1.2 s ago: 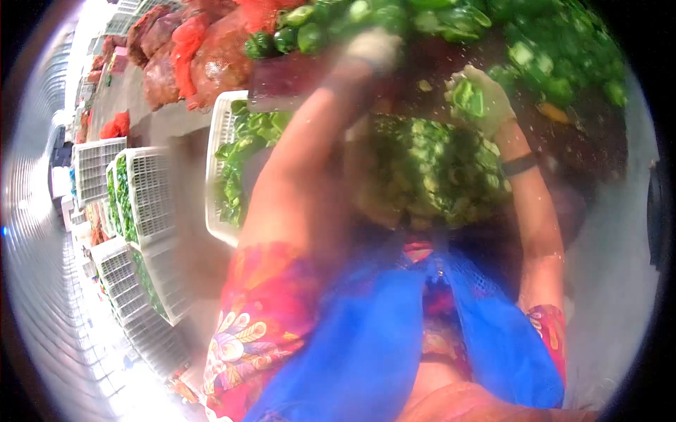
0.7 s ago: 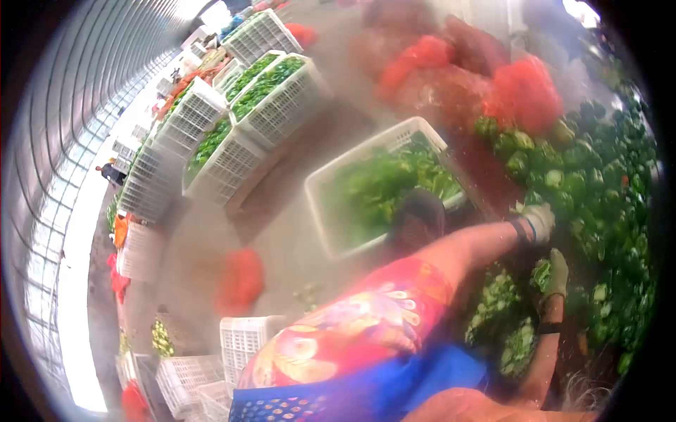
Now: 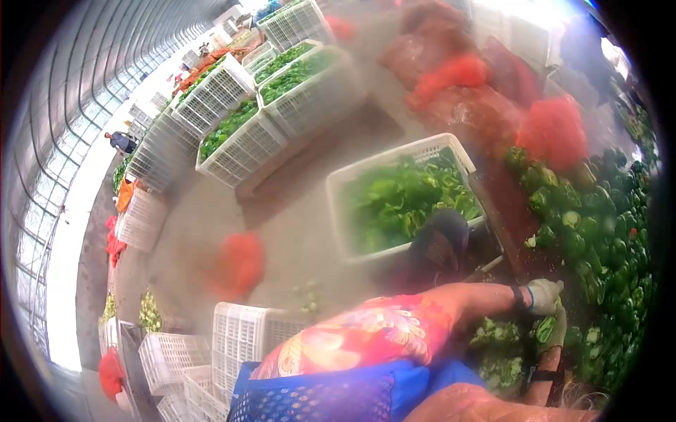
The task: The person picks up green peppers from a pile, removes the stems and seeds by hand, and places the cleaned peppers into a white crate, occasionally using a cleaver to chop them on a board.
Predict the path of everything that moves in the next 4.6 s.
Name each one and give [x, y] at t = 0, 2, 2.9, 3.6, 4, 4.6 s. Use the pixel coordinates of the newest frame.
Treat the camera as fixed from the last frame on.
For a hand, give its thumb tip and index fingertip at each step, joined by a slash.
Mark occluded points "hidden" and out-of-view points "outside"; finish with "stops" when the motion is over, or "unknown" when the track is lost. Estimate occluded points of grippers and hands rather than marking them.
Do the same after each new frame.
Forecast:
split green pepper: [545, 329] [554, 329] [544, 352] hidden hidden hidden
left hand: [554, 305]/[553, 288] [554, 329]/[555, 321] [554, 343]/[553, 343] [533, 338]/[530, 332] [532, 327]/[529, 316] [526, 337]/[522, 334]
right hand: [561, 298]/[551, 292] [559, 339]/[559, 325] [550, 356]/[556, 336] [521, 346]/[519, 335] [530, 334]/[524, 336] [517, 325]/[512, 319]

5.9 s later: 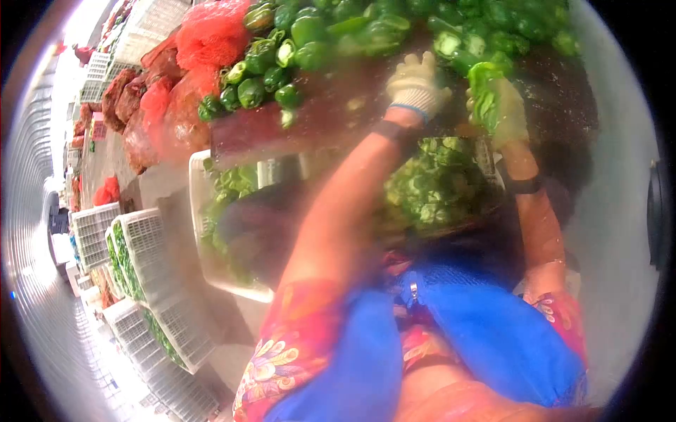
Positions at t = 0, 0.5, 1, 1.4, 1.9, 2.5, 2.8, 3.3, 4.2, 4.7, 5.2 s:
split green pepper: [485, 93] [453, 84] [185, 163] [176, 207] hidden hidden hidden hidden hidden hidden hidden
green pepper pieces: [378, 37] [405, 92] [188, 165] [189, 209] hidden hidden hidden hidden hidden hidden hidden
left hand: [443, 87]/[426, 62] [386, 83]/[393, 69] [161, 215]/[169, 181] [168, 218]/[169, 206] [233, 209]/[209, 197] [232, 181]/[210, 171] [221, 203]/[211, 192] [243, 260]/[237, 256] [257, 276]/[248, 260] [186, 226]/[188, 218] [300, 87]/[291, 80]
right hand: [490, 75]/[474, 76] [455, 72]/[451, 63] [177, 173]/[157, 148] [159, 187]/[155, 180] [258, 131]/[245, 116] [283, 136]/[270, 124] [283, 139]/[270, 127] [286, 134]/[273, 124] [288, 132]/[275, 124] [384, 149]/[388, 143] [388, 145]/[390, 146]

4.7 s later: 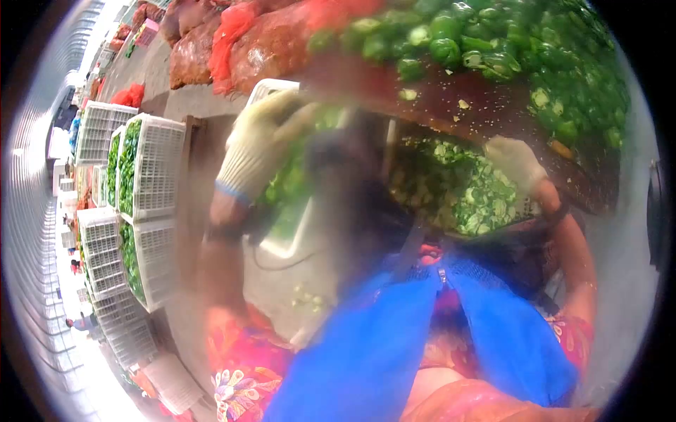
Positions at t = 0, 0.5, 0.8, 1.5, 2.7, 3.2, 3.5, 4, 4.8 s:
green bell pepper: [445, 52] [445, 52] [451, 51] [498, 93] [507, 97] [512, 96] [514, 101] [524, 109] hidden
left hand: [315, 112]/[309, 109] [430, 66]/[421, 57] [462, 65]/[445, 38] [504, 101]/[493, 73] [508, 122]/[499, 98] [500, 107]/[493, 94] [509, 127]/[501, 112] [523, 130]/[524, 112] [494, 140]/[482, 139]
right hand: [489, 148]/[489, 146] [496, 146]/[491, 148] [508, 111]/[498, 107] [517, 99]/[502, 98] [512, 100]/[492, 99] [511, 93]/[488, 99] [508, 89]/[487, 94] [517, 89]/[499, 95] [534, 108]/[518, 108]

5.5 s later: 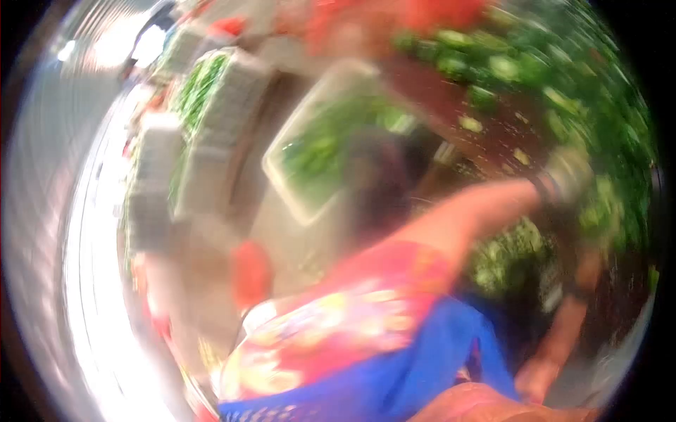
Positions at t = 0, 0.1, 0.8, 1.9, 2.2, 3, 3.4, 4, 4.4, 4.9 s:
torn green pepper pieces: hidden hidden hidden hidden hidden [552, 220] [578, 221] [556, 169] [561, 153] [562, 166]
left hand: [568, 165]/[566, 163] [572, 165]/[575, 145] [533, 142]/[522, 127] [506, 205]/[503, 182] [520, 213]/[518, 201] [515, 182]/[524, 173] [562, 120]/[559, 110] [537, 155]/[539, 153] [542, 153]/[539, 135] [545, 154]/[545, 150]
right hand: [615, 206]/[602, 193] [609, 192]/[597, 188] [577, 139]/[586, 130] unknown

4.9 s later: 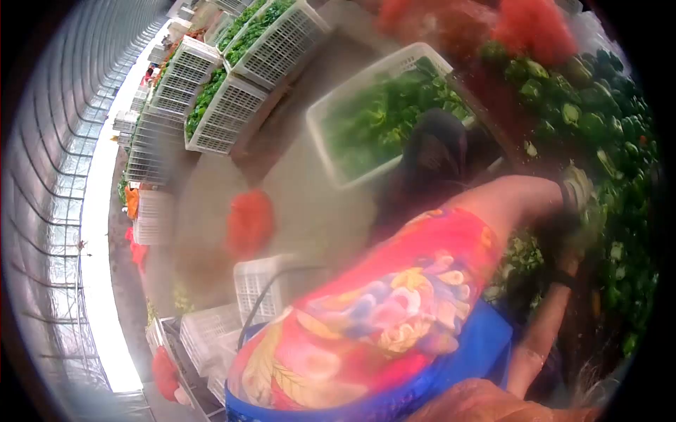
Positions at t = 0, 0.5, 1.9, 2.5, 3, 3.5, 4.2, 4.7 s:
torn green pepper pieces: [589, 219] [594, 213] [587, 195] [585, 176] [591, 211] [594, 251] [592, 240] [584, 220]
left hand: [576, 203]/[577, 199] [576, 191]/[578, 171] [569, 185]/[569, 168] [569, 181]/[576, 174] [562, 169]/[565, 174] [600, 196]/[612, 198] [600, 215]/[598, 193] [584, 210]/[583, 194]
right hand: [588, 221]/[592, 217] [594, 211]/[595, 203] [583, 189]/[589, 182] [580, 170]/[584, 167] [608, 207]/[605, 200] [607, 248]/[605, 236] [602, 236]/[603, 230] [594, 217]/[592, 215]

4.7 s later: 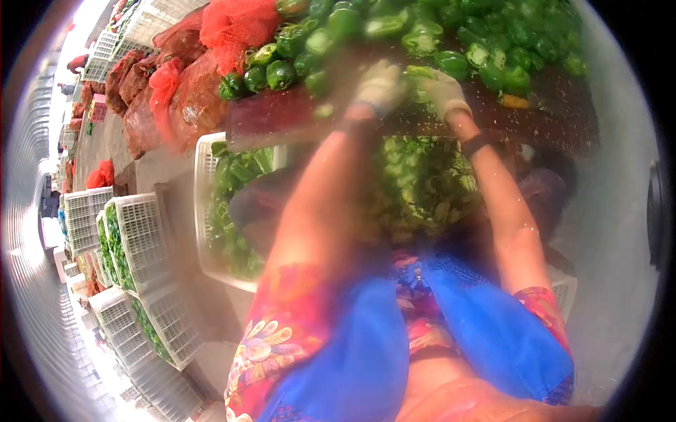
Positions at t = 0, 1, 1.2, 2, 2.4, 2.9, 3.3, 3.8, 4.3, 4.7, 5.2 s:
green pepper half: hidden hidden hidden [394, 68] [423, 108] [440, 113] [456, 119] [415, 73] [420, 88] [429, 91] [431, 107]
small green pepper: [317, 82] [317, 82] [317, 82] [317, 82] [317, 82] [317, 82] [313, 82] [361, 80] [416, 113] [423, 115] [435, 130]
left hand: [409, 80]/[395, 71] [402, 90]/[400, 81] [396, 88]/[397, 80] [399, 73]/[406, 74] [431, 135]/[430, 127] [386, 112]/[393, 113] [347, 91]/[333, 86] [360, 86]/[361, 66] [404, 94]/[401, 97] [421, 125]/[413, 103] [429, 146]/[427, 123]
right hand: [422, 70]/[422, 69] [419, 75]/[421, 77] [418, 75]/[419, 70] [399, 42]/[383, 48] [427, 81]/[411, 90] [449, 91]/[437, 93] [455, 87]/[446, 88] [424, 53]/[412, 51] [433, 64]/[412, 64] [440, 70]/[417, 72] [441, 78]/[426, 84]

